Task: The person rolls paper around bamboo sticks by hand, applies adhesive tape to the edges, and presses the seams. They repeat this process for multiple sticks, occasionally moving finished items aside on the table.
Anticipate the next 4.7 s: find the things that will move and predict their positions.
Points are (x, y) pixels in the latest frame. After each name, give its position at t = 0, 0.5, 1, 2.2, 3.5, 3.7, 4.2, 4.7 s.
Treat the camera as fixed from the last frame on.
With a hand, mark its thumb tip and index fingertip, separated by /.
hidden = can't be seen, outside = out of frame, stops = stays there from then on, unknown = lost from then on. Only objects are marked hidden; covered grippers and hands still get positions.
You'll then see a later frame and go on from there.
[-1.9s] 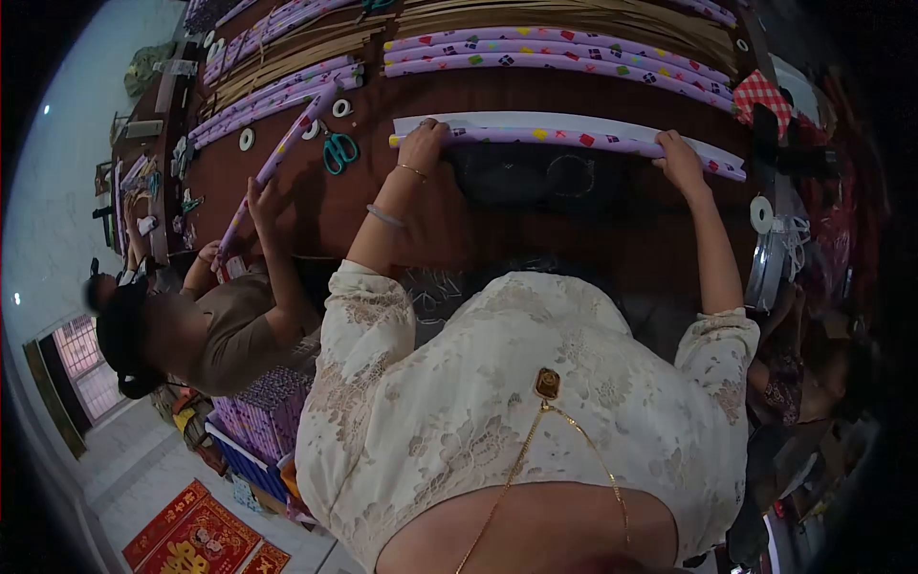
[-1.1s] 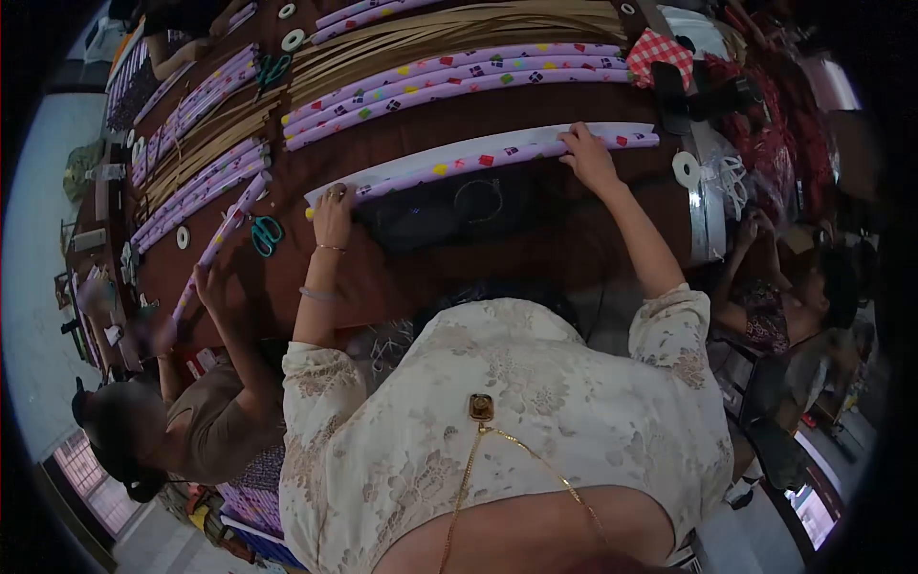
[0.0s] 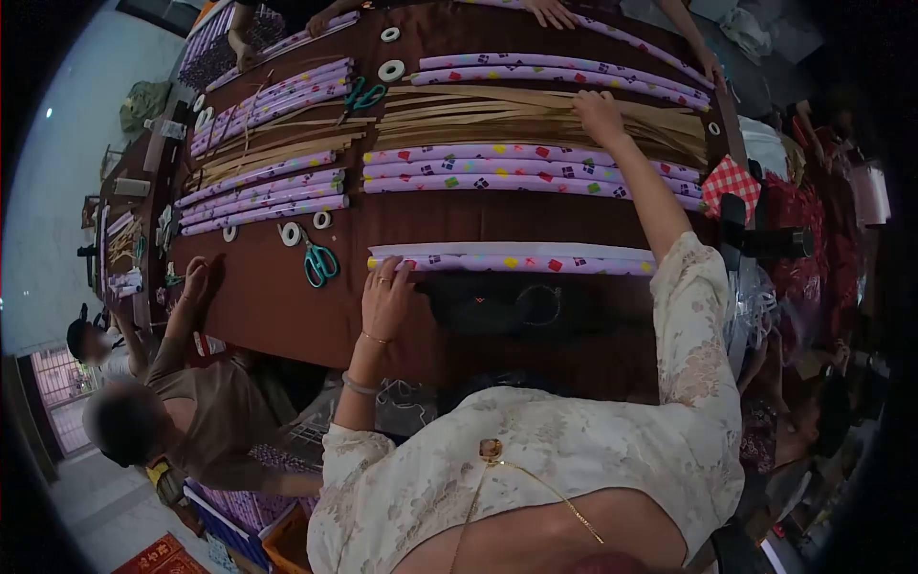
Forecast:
thin brown bamboo strip: (531, 93) (534, 77) (548, 151) (551, 273) (533, 268) (531, 262) (547, 248) (564, 245)
left hand: (409, 284)/(408, 263) (470, 240)/(477, 217) (511, 154)/(526, 133) (400, 270)/(408, 266) (369, 260)/(368, 252) (362, 258)/(360, 254) (369, 246)/(366, 242) (367, 241)/(365, 240)
right hand: (579, 111)/(577, 109) (602, 86)/(593, 76) (638, 170)/(621, 145) (709, 285)/(704, 301) (685, 284)/(680, 274) (691, 277)/(691, 272) (710, 260)/(709, 260) (711, 260)/(711, 257)

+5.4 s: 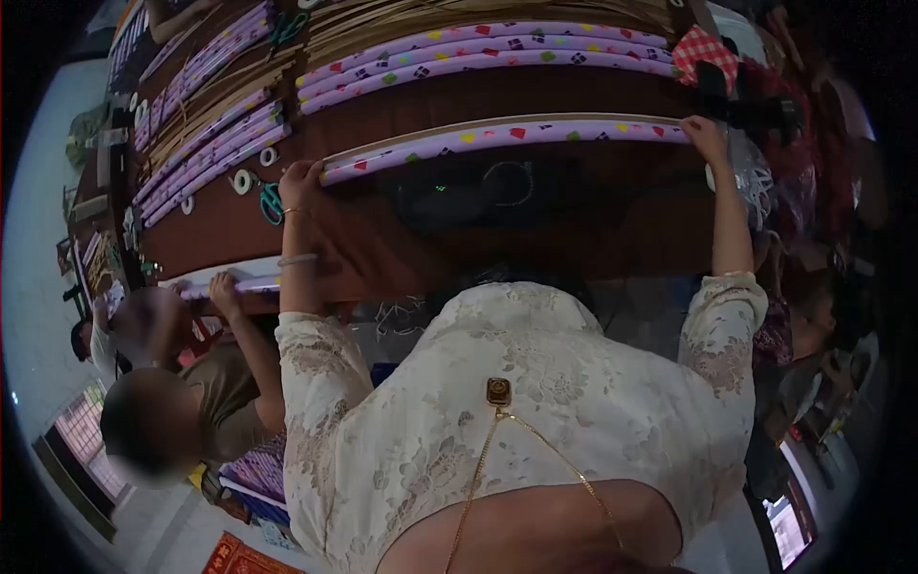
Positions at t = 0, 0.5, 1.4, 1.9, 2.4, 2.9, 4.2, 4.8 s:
purple patterned paper roll: (505, 133) (497, 136) (504, 135) (516, 133) (517, 131) (502, 137) (524, 134) (528, 136)
thin brown bamboo strip: (502, 119) (499, 120) (503, 124) (511, 122) (512, 120) (504, 123) (516, 123) (520, 125)

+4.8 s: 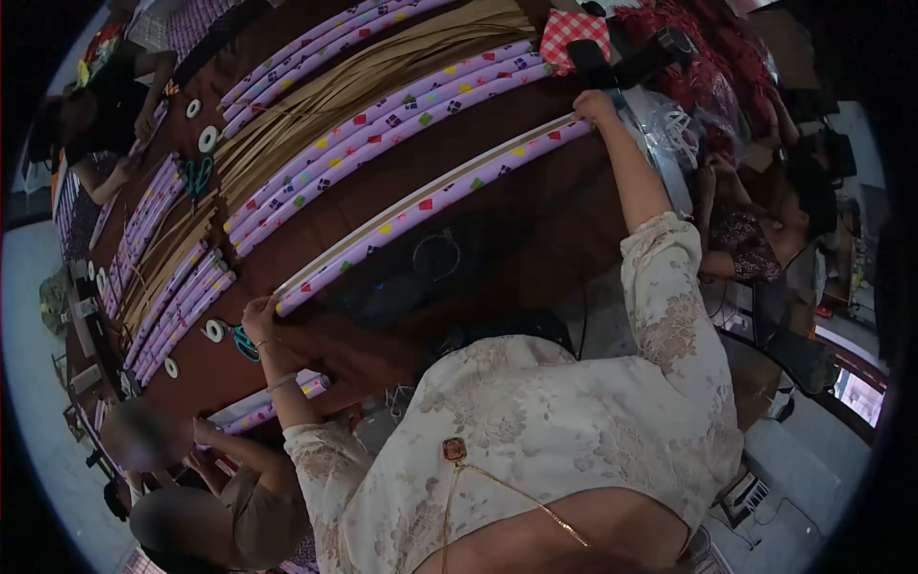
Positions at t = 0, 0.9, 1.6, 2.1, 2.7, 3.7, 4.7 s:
purple patterned paper roll: (425, 204) (423, 204) (410, 214) (417, 210) (426, 200) (416, 203) (433, 193)
thin brown bamboo strip: (419, 194) (418, 193) (401, 203) (410, 199) (422, 191) (410, 193) (428, 186)
left hand: (272, 295)/(267, 299) (272, 297)/(265, 300) (266, 300)/(256, 305) (297, 275)/(293, 273) (291, 279)/(287, 279) (323, 283)/(317, 266) (318, 280)/(310, 266)
right hand: (573, 118)/(577, 113) (464, 184)/(458, 170) (453, 205)/(442, 189) (450, 205)/(443, 188) (450, 200)/(449, 185) (469, 190)/(460, 168) (518, 163)/(514, 145)

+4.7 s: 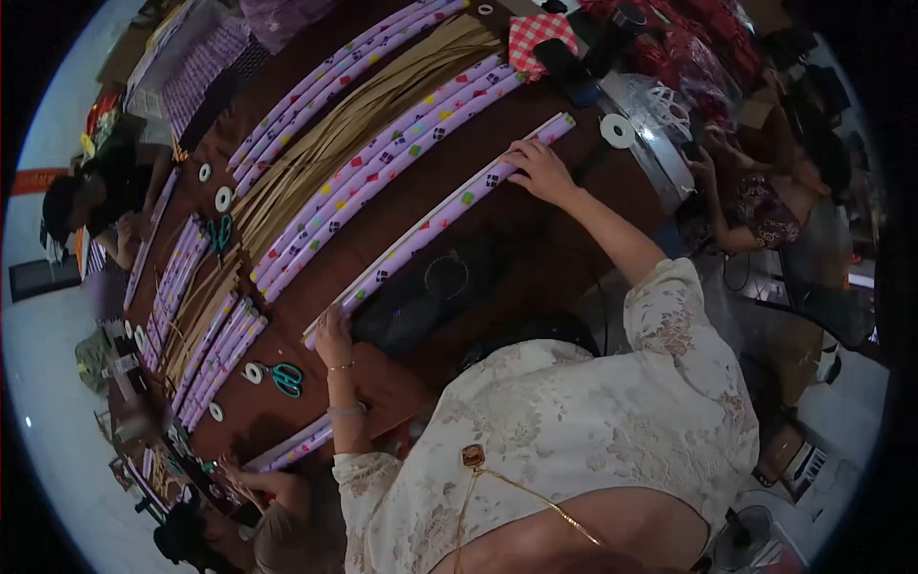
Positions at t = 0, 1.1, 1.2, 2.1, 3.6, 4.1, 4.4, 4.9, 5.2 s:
purple patterned paper roll: (438, 221) (428, 211) (428, 209) (413, 215) (423, 215) (403, 232) (411, 219) (372, 257) (385, 240)
left hand: (344, 317)/(335, 305) (341, 306)/(331, 293) (344, 301)/(332, 290) (337, 286)/(333, 280) (330, 297)/(329, 289) (360, 266)/(356, 246) unknown
right hand: (514, 177)/(506, 160) (502, 170)/(500, 148) (499, 166)/(495, 147) (426, 228)/(417, 203) (459, 202)/(443, 174) (491, 177)/(483, 148) (491, 172)/(482, 145) (493, 169)/(482, 143) (497, 161)/(483, 146)

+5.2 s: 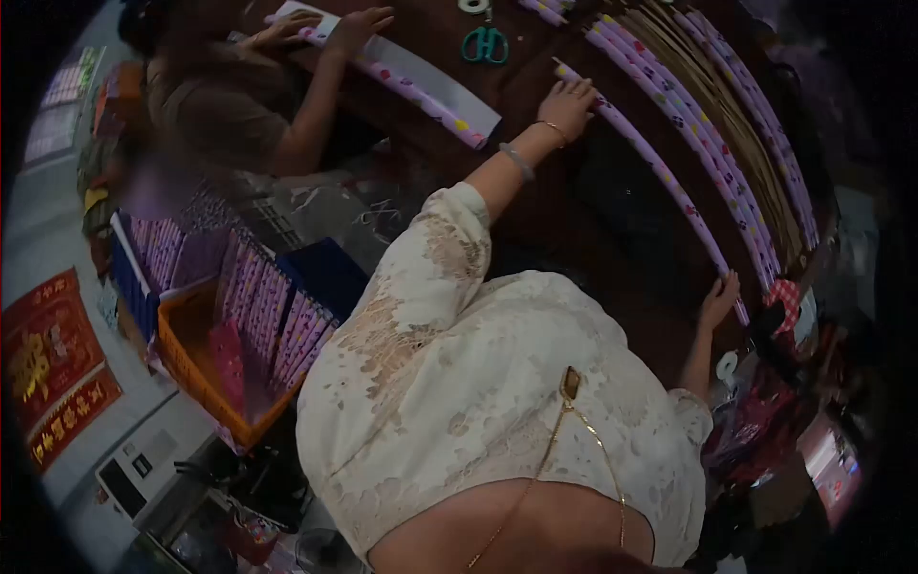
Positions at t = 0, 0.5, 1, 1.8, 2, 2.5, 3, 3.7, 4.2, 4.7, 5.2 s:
purple patterned paper roll: (668, 178) (659, 172) (670, 190) (672, 190) (674, 191) (674, 191) (672, 188) (676, 196) (673, 197) (674, 197) (677, 205)
left hand: (591, 114)/(594, 91) (346, 143)/(309, 161) (285, 202)/(301, 182) (567, 77)/(546, 61) (562, 76)/(547, 65) stops

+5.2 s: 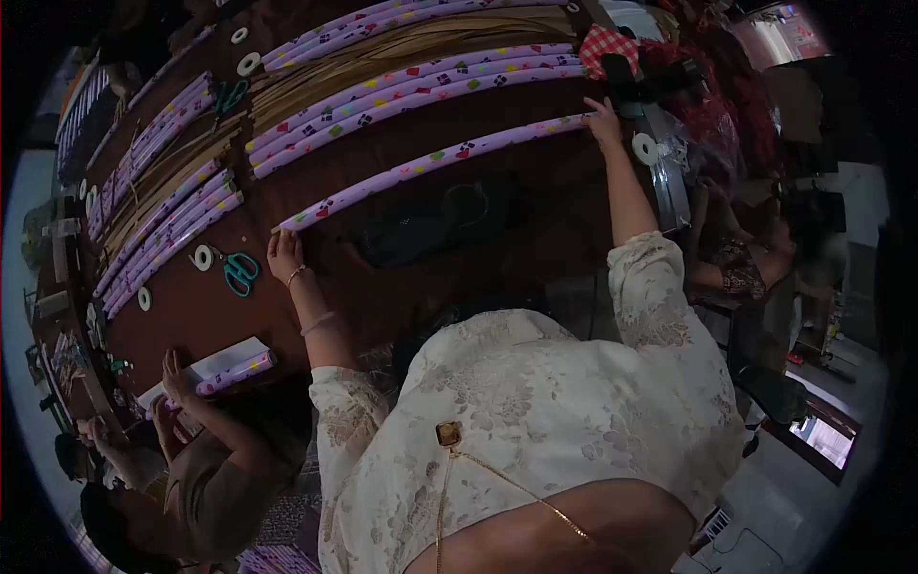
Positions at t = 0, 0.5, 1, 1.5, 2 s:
purple patterned paper roll: (445, 156) (444, 154) (426, 115) stops
left hand: (283, 229)/(277, 233) (278, 231)/(272, 232) (270, 187)/(259, 189) (321, 274)/(308, 266) (368, 320)/(353, 302)
right hand: (576, 118)/(580, 101) (554, 116)/(551, 133) (543, 86)/(537, 102) (515, 156)/(518, 141) (472, 284)/(453, 281)

